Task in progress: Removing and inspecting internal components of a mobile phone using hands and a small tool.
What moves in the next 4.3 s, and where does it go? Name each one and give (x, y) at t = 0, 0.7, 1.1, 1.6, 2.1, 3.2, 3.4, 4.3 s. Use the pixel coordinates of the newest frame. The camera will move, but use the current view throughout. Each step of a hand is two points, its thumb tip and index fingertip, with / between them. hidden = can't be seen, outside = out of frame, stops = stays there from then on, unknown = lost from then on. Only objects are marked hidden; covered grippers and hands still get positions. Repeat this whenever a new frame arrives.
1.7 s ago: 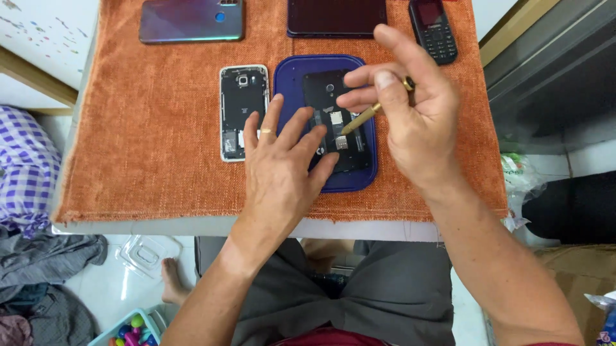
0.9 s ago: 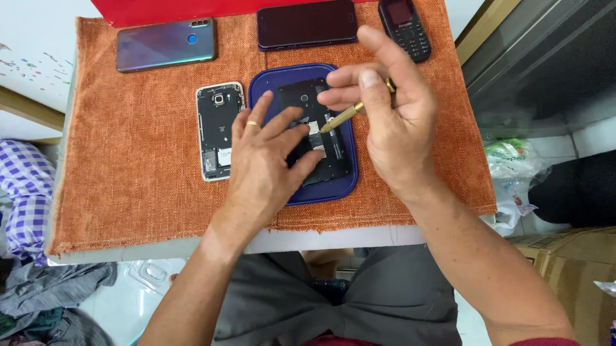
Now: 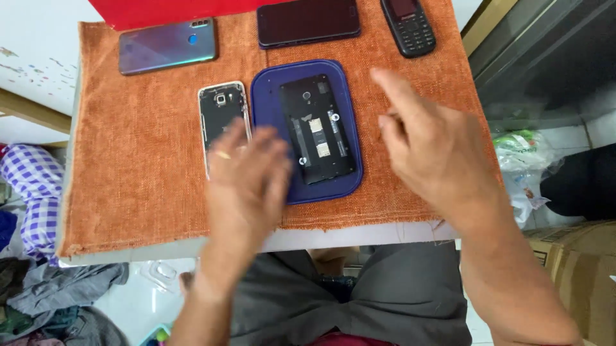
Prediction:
brass precision screwdriver: (391, 119) (388, 147) (385, 148) (384, 143) hidden hidden hidden (361, 144)
left hand: (284, 165)/(284, 147) (324, 197)/(323, 175) (324, 198)/(323, 175) (325, 198)/(324, 176) (325, 195)/(324, 174) (344, 211)/(315, 163) (340, 206)/(316, 169) (333, 201)/(310, 165)
right hand: (388, 114)/(381, 68) (368, 134)/(375, 101) (367, 134)/(370, 104) (361, 133)/(364, 109) (355, 150)/(333, 130) (351, 148)/(320, 122) (353, 140)/(332, 130) (353, 147)/(324, 122)

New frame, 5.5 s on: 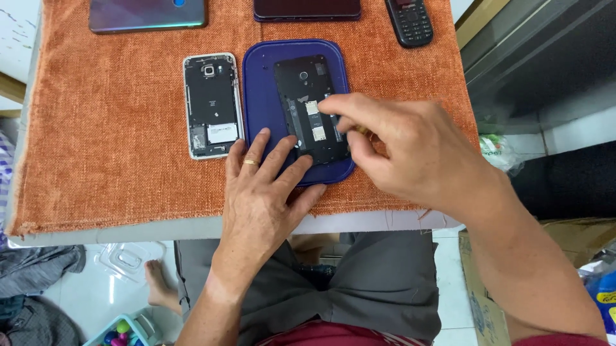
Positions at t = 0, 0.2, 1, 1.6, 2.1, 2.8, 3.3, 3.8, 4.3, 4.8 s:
left hand: (322, 189)/(309, 159) (321, 189)/(309, 160) (334, 200)/(320, 155) (332, 197)/(320, 168) (270, 175)/(254, 227) (287, 186)/(293, 162) (328, 191)/(316, 157) (319, 188)/(311, 159) stops
right hand: (360, 135)/(327, 103) (354, 123)/(339, 97) (366, 136)/(334, 93) (369, 137)/(341, 98) (356, 120)/(341, 103) (356, 120)/(346, 100) (359, 137)/(333, 114) (354, 130)/(330, 87) (342, 125)/(335, 96) (357, 139)/(316, 104)

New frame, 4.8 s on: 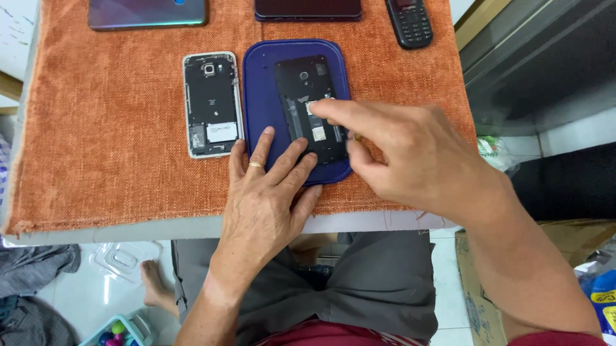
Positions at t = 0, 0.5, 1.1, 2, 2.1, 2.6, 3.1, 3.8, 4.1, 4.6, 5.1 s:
brass precision screwdriver: (357, 136) (363, 121) hidden hidden hidden (375, 135) (373, 132) (370, 128) stops
right hand: (360, 139)/(320, 104) (346, 126)/(320, 105) (348, 120)/(327, 99) (365, 138)/(328, 116) (359, 130)/(330, 116) (359, 121)/(339, 100) (354, 130)/(328, 109) (355, 120)/(341, 99) (351, 122)/(338, 100) (361, 145)/(318, 128) (351, 135)/(337, 103)

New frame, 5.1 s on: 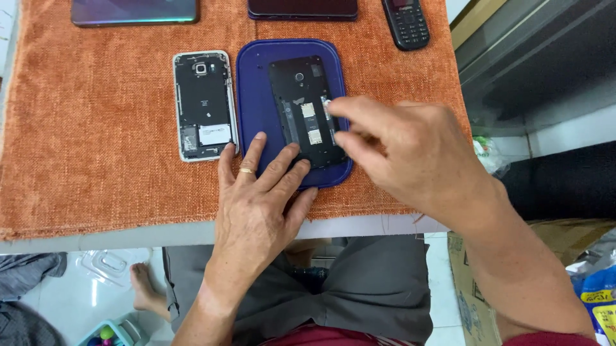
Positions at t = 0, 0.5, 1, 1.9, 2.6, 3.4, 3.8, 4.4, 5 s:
brass precision screwdriver: (362, 134) (362, 136) (358, 138) (360, 143) (363, 137) (358, 139) (359, 141) (355, 151) (349, 159)
right hand: (346, 139)/(333, 107) (362, 133)/(342, 101) (355, 142)/(323, 111) (350, 137)/(321, 112) (347, 133)/(329, 100) (355, 147)/(320, 104) (354, 144)/(320, 107) (348, 160)/(319, 120) (350, 168)/(316, 135)

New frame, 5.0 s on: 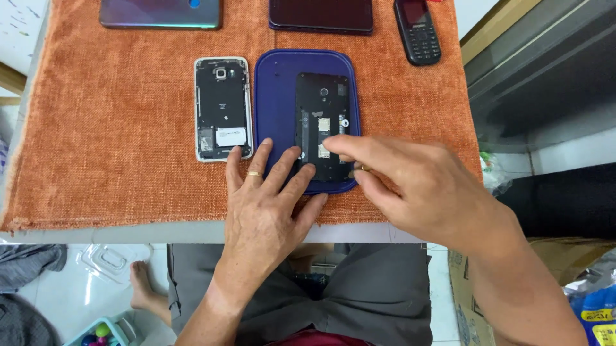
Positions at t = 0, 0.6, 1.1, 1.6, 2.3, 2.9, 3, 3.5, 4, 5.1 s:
right hand: (363, 176)/(332, 143) (361, 177)/(332, 143) (352, 156)/(345, 129) (355, 177)/(324, 148) (359, 179)/(334, 142) (366, 183)/(339, 156) (358, 171)/(368, 176) (363, 171)/(356, 158) (353, 162)/(354, 151) (357, 170)/(326, 138)

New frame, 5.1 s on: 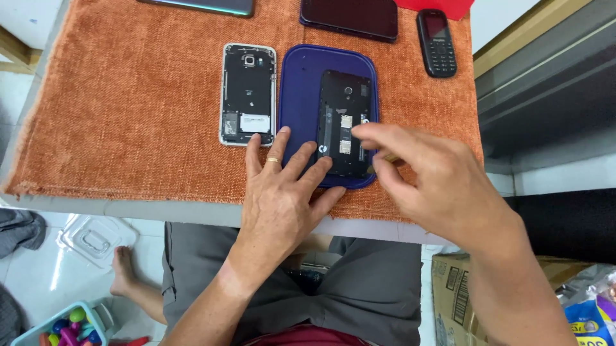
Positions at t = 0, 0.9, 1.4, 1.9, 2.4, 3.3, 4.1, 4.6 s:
brass precision screwdriver: (389, 158) (400, 156) (399, 159) (397, 156) (401, 154) (399, 158) (396, 161) (402, 156)
left hand: (340, 191)/(329, 161) (337, 193)/(318, 142) (338, 193)/(316, 158) (338, 196)/(331, 166) stops
right hand: (384, 163)/(361, 128) (383, 156)/(381, 124) (384, 165)/(377, 126) (388, 162)/(374, 127) (384, 153)/(380, 126) (385, 158)/(373, 125) (394, 173)/(372, 124) (385, 154)/(386, 120)

